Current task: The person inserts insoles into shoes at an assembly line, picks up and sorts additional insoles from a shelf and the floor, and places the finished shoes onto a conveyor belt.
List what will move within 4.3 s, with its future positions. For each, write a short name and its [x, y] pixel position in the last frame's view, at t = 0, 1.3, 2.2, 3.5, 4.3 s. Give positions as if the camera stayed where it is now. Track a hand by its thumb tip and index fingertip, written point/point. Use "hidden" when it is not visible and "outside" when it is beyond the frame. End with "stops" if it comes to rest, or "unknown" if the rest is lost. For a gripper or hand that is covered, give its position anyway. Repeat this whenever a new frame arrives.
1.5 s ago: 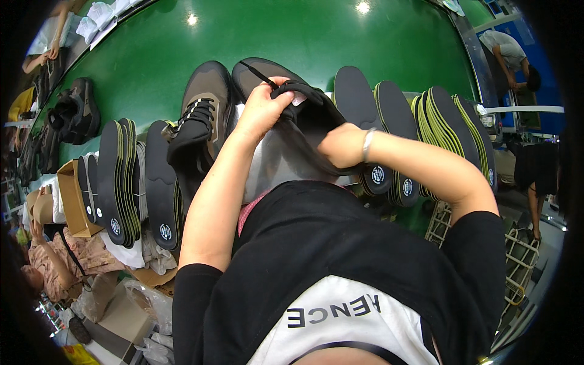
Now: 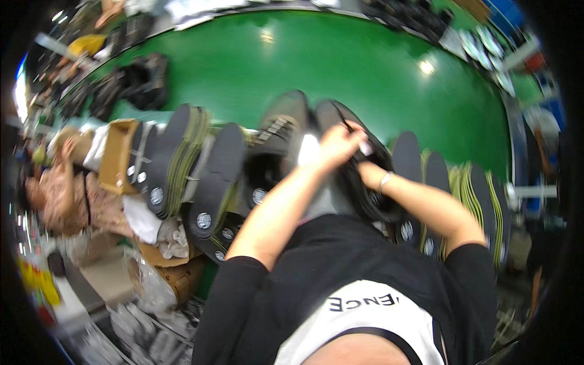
brown and black sneaker: [276, 146] [275, 145] [266, 101] [259, 59] [259, 59]
brown and black sneaker: [356, 160] [346, 152] [320, 103] [314, 59] [314, 59]
left hand: [365, 136]/[362, 132] [283, 180]/[274, 182] [283, 89]/[272, 100] outside [249, 322]/[252, 312]
right hand: [348, 173]/[343, 170] [357, 222]/[358, 212] [355, 186]/[359, 176] unknown

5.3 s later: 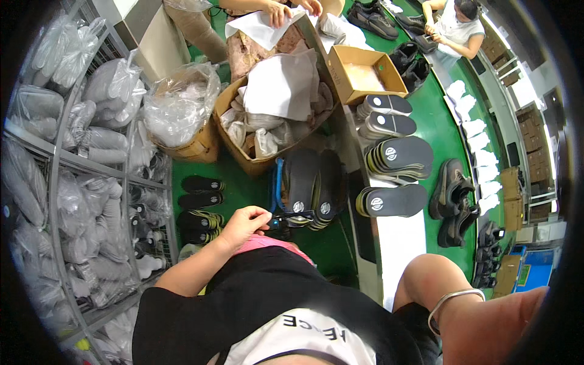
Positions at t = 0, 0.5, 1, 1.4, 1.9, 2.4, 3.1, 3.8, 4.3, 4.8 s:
black-framed glasses: [290, 221] [285, 180] [363, 67] hidden hidden hidden hidden [359, 75] stops
crumpled clear plastic bag: [181, 102] [181, 102] [181, 102] [181, 102] [181, 102] [190, 118] [192, 100] [180, 96] [211, 64] [286, 105]
left hand: [271, 216]/[271, 219] [273, 175]/[273, 180] [357, 65]/[356, 67] [371, 91]/[367, 93] [254, 87]/[248, 85] [162, 124]/[144, 139] [203, 103]/[194, 110] [168, 105]/[166, 100] [196, 92]/[200, 76] [251, 110]/[262, 99]

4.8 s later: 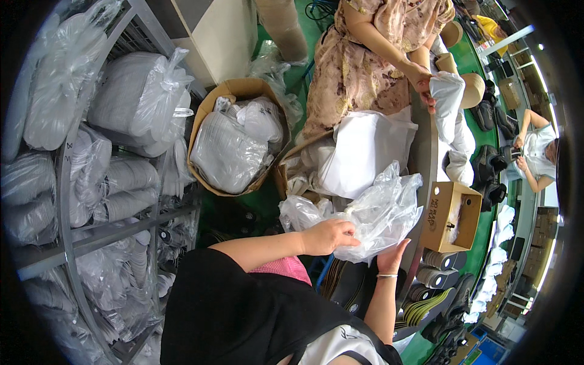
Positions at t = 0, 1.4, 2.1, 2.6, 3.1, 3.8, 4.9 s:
crumpled clear plastic bag: [370, 217] [391, 209] [382, 237] [403, 238] [379, 219] [396, 267] [370, 306]
left hand: [339, 241]/[358, 242] [373, 226]/[376, 215] [368, 242]/[380, 235] [374, 243]/[351, 217] [359, 230]/[359, 209] [372, 240]/[370, 235] [370, 241]/[374, 233]
right hand: [410, 240]/[395, 223] [376, 232]/[377, 221] [359, 250]/[375, 226] [388, 248]/[401, 245] [352, 239]/[371, 229] [370, 278]/[378, 273] [349, 330]/[346, 323]

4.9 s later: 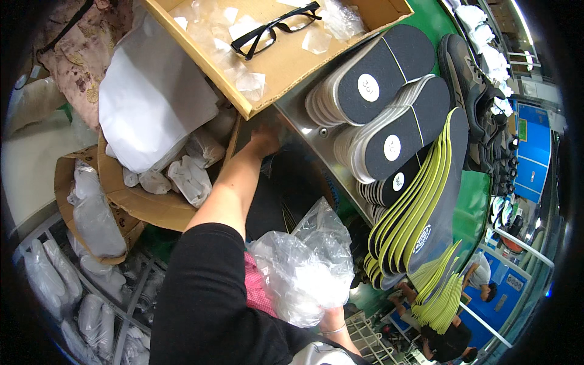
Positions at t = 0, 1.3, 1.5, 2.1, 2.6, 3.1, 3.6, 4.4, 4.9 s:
crumpled clear plastic bag: [303, 266] [328, 255] [308, 250] [291, 264] [308, 219] [260, 173] [274, 148] hidden hidden
translucent plastic waste bag: hidden [255, 139] [255, 139] [255, 139] [257, 133] [285, 135] [272, 149] [263, 150] [265, 141]
blue metal stool: [297, 178] [297, 178] [274, 209] [287, 203] [277, 216] [253, 248] stops
left hand: [278, 136]/[276, 122] [229, 221]/[223, 223] [229, 215]/[238, 215] [251, 249]/[257, 250] [260, 155]/[248, 148] [250, 130]/[255, 124] [276, 183]/[287, 163] [217, 131]/[219, 118] [215, 115]/[219, 110]
right hand: [320, 298]/[320, 277] [345, 263]/[332, 243] [332, 259]/[319, 241] [326, 273]/[310, 253] [337, 245]/[329, 226] [270, 182]/[271, 171] [256, 140]/[259, 133] [274, 142]/[277, 138] [290, 159]/[291, 158]

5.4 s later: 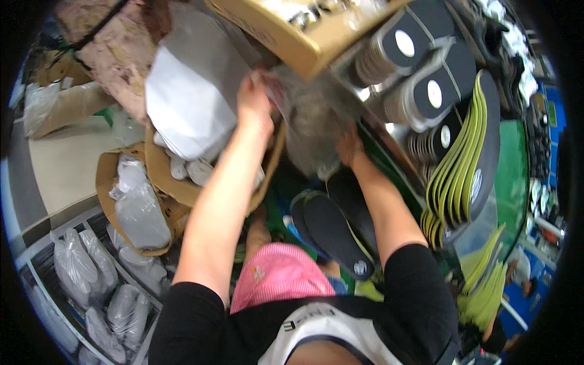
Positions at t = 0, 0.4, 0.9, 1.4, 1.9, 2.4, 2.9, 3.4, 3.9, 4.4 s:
translucent plastic waste bag: [315, 123] [328, 133] [322, 121] stops
blue metal stool: [310, 228] [310, 228] [310, 228] [335, 211] [330, 212] [302, 186] stops
stack of black and yellow insoles: hidden hidden hidden hidden hidden [313, 195] [313, 195] [306, 169] [310, 159] [310, 166]
stack of black and yellow insoles: hidden hidden hidden hidden hidden hidden [317, 185] [324, 149] stops
left hand: [260, 74]/[265, 72] [304, 79]/[309, 85] [276, 156]/[276, 149] [286, 217]/[293, 217] [279, 179]/[288, 183] [285, 235]/[286, 232] [326, 216]/[327, 215] [310, 173]/[299, 180] [314, 165]/[310, 167] [311, 169]/[313, 163]
right hand: [341, 151]/[340, 146] [347, 148]/[344, 144] [353, 139]/[354, 131] [374, 186]/[373, 176] [407, 246]/[408, 240] [361, 246]/[360, 244] [355, 195]/[354, 194] [340, 138]/[341, 131] [340, 139]/[342, 133] [337, 143]/[338, 138]

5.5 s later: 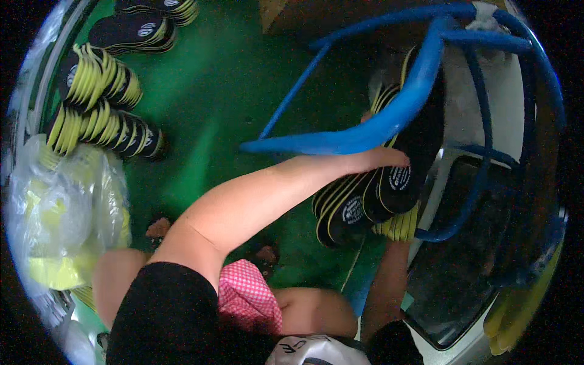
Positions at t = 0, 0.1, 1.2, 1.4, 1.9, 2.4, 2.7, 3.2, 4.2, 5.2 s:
stack of black and yellow insoles: [374, 178] [370, 177] [235, 241] [233, 250] [215, 268] hidden hidden hidden hidden outside
stack of black and yellow insoles: [401, 214] [396, 220] [316, 214] [320, 217] [325, 247] hidden hidden hidden outside hidden
left hand: [408, 157]/[389, 103] [407, 170]/[387, 127] [230, 245]/[249, 234] [227, 260]/[251, 237] [193, 293]/[210, 234] unknown
right hand: [425, 185]/[416, 175] [417, 194]/[408, 184] [348, 227]/[344, 223] [352, 225]/[349, 222] [351, 251]/[346, 246] unknown

